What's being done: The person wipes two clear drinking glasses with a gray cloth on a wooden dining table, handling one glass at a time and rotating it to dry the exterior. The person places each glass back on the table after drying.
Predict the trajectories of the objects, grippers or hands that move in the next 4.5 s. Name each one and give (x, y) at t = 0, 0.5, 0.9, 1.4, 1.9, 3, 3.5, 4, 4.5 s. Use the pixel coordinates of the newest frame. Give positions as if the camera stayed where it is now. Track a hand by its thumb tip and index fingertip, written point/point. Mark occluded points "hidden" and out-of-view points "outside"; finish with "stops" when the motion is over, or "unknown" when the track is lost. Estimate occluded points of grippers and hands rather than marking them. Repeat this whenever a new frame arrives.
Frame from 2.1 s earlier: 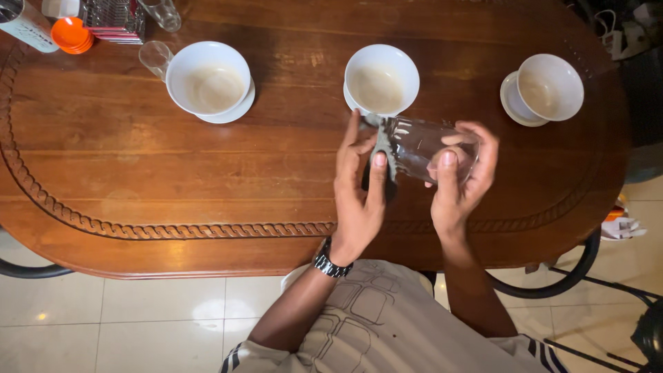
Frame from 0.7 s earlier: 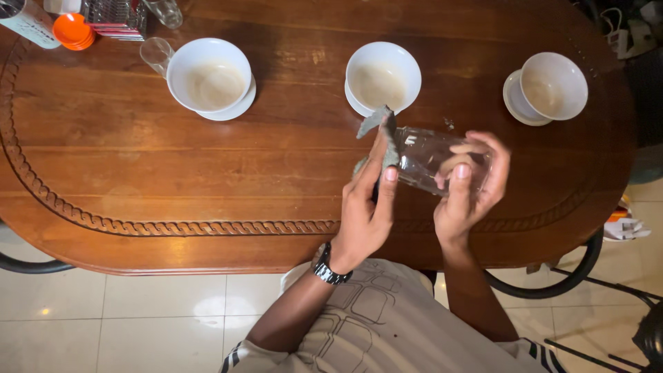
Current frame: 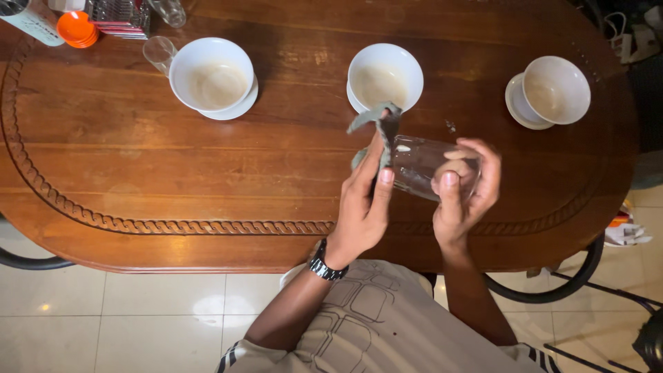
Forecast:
clear drinking glass: (433, 169) (448, 169) (449, 168) (444, 169) (442, 166) (422, 177) (425, 167) (435, 165) (436, 165)
gray cloth: (385, 137) (395, 138) (404, 139) (392, 139) (384, 133) (395, 162) (384, 154) (396, 160) (387, 202)
left hand: (391, 168)/(387, 126) (411, 177)/(397, 127) (406, 183)/(396, 130) (404, 175)/(397, 130) (402, 170)/(393, 128) (395, 172)/(413, 150) (386, 154)/(393, 134) (405, 174)/(398, 132) (387, 158)/(399, 168)
right hand: (452, 168)/(465, 140) (473, 169)/(482, 142) (465, 172)/(479, 143) (464, 168)/(477, 139) (459, 167)/(474, 137) (450, 158)/(435, 146) (430, 163)/(445, 139) (450, 157)/(458, 134) (428, 175)/(480, 123)

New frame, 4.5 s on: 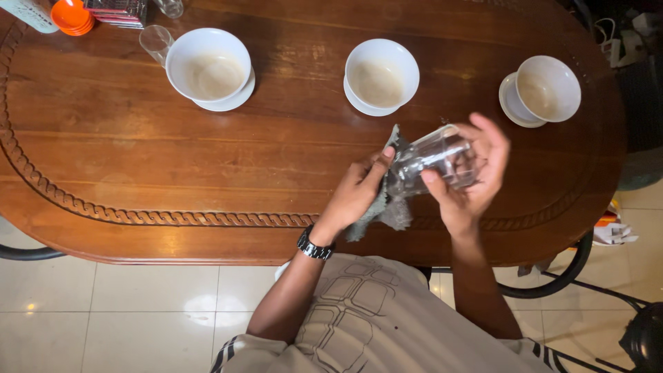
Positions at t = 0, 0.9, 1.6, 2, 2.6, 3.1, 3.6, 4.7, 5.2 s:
clear drinking glass: (435, 161) (413, 166) (407, 181) (418, 177) (418, 192) (408, 179) (399, 171) (395, 167) (387, 148)
gray cloth: (385, 197) (370, 171) (396, 138) (386, 164) (396, 162) (386, 174) (371, 171) (368, 167) (361, 157)
left hand: (387, 153)/(398, 164) (361, 138)/(385, 147) (373, 147)/(376, 159) (395, 171)/(391, 159) (398, 168)/(398, 163) (391, 149)/(385, 154) (373, 144)/(369, 161) (366, 150)/(362, 174) (357, 141)/(353, 163)
right hand: (428, 169)/(479, 119) (396, 195)/(439, 133) (396, 181)/(401, 147) (413, 175)/(403, 161) (418, 166)/(403, 164) (405, 173)/(404, 154) (390, 176)/(394, 145) (404, 169)/(395, 146) (406, 151)/(391, 144)

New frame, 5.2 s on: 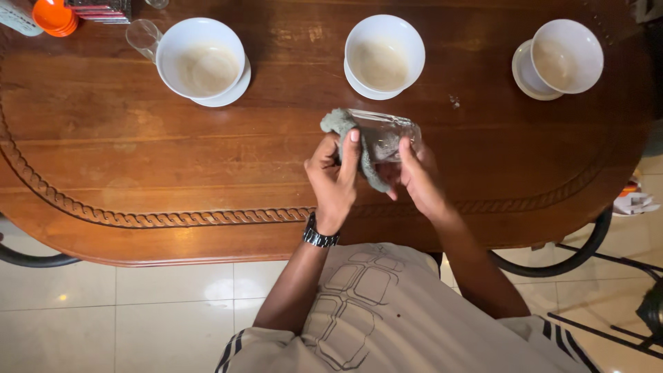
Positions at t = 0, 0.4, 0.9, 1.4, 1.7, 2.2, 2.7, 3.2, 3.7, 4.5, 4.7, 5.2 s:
clear drinking glass: (385, 138) (380, 141) (390, 142) (381, 162) (362, 167) (364, 152) (359, 142) (360, 156) stops
gray cloth: (357, 150) (349, 156) (356, 144) (351, 153) (325, 156) (287, 182) (278, 175) (300, 161) (350, 164) (371, 118) (386, 114) (396, 131)
left hand: (352, 134)/(349, 157) (336, 125)/(338, 150) (358, 134)/(356, 145) (351, 136)/(356, 146) (311, 123)/(321, 139) (286, 166)/(280, 167) (268, 174)/(275, 168) (288, 159)/(293, 157) (318, 142)/(340, 137) (338, 113)/(341, 102) (308, 103)/(344, 107) (313, 138)/(360, 141)
right hand: (404, 140)/(389, 132) (383, 166)/(394, 139) (394, 144)/(388, 129) (384, 172)/(368, 152) (362, 189)/(361, 154) (354, 170)/(368, 138) (341, 155)/(361, 117) (357, 161)/(385, 125) (407, 151)/(380, 159) (413, 111)/(411, 99) (439, 92)/(443, 94) (481, 128)/(443, 99)

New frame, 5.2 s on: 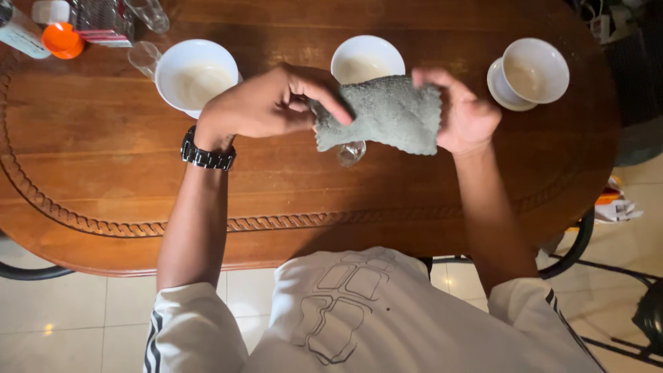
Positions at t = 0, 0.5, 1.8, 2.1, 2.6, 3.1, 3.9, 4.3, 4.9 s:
clear drinking glass: (352, 152) (352, 152) (391, 133) (397, 121) (388, 111) (377, 107) (384, 118) (389, 120) (383, 122)
gray cloth: (381, 115) (396, 143) (401, 141) (396, 137) (390, 123) (377, 122) (375, 126) stops
left hand: (308, 122)/(349, 122) (321, 128)/(327, 136) (391, 158)/(389, 91) (397, 137)/(380, 74) (389, 116)/(367, 69) (378, 105)/(357, 65) (380, 104)/(370, 86) (388, 113)/(377, 89) (394, 117)/(373, 79)
right hand: (456, 111)/(422, 89) (410, 135)/(403, 129) (413, 172)/(391, 136) (389, 174)/(389, 147) (388, 166)/(389, 103) (365, 172)/(369, 116) (396, 158)/(387, 120) (389, 182)/(374, 134) (375, 178)/(372, 143)

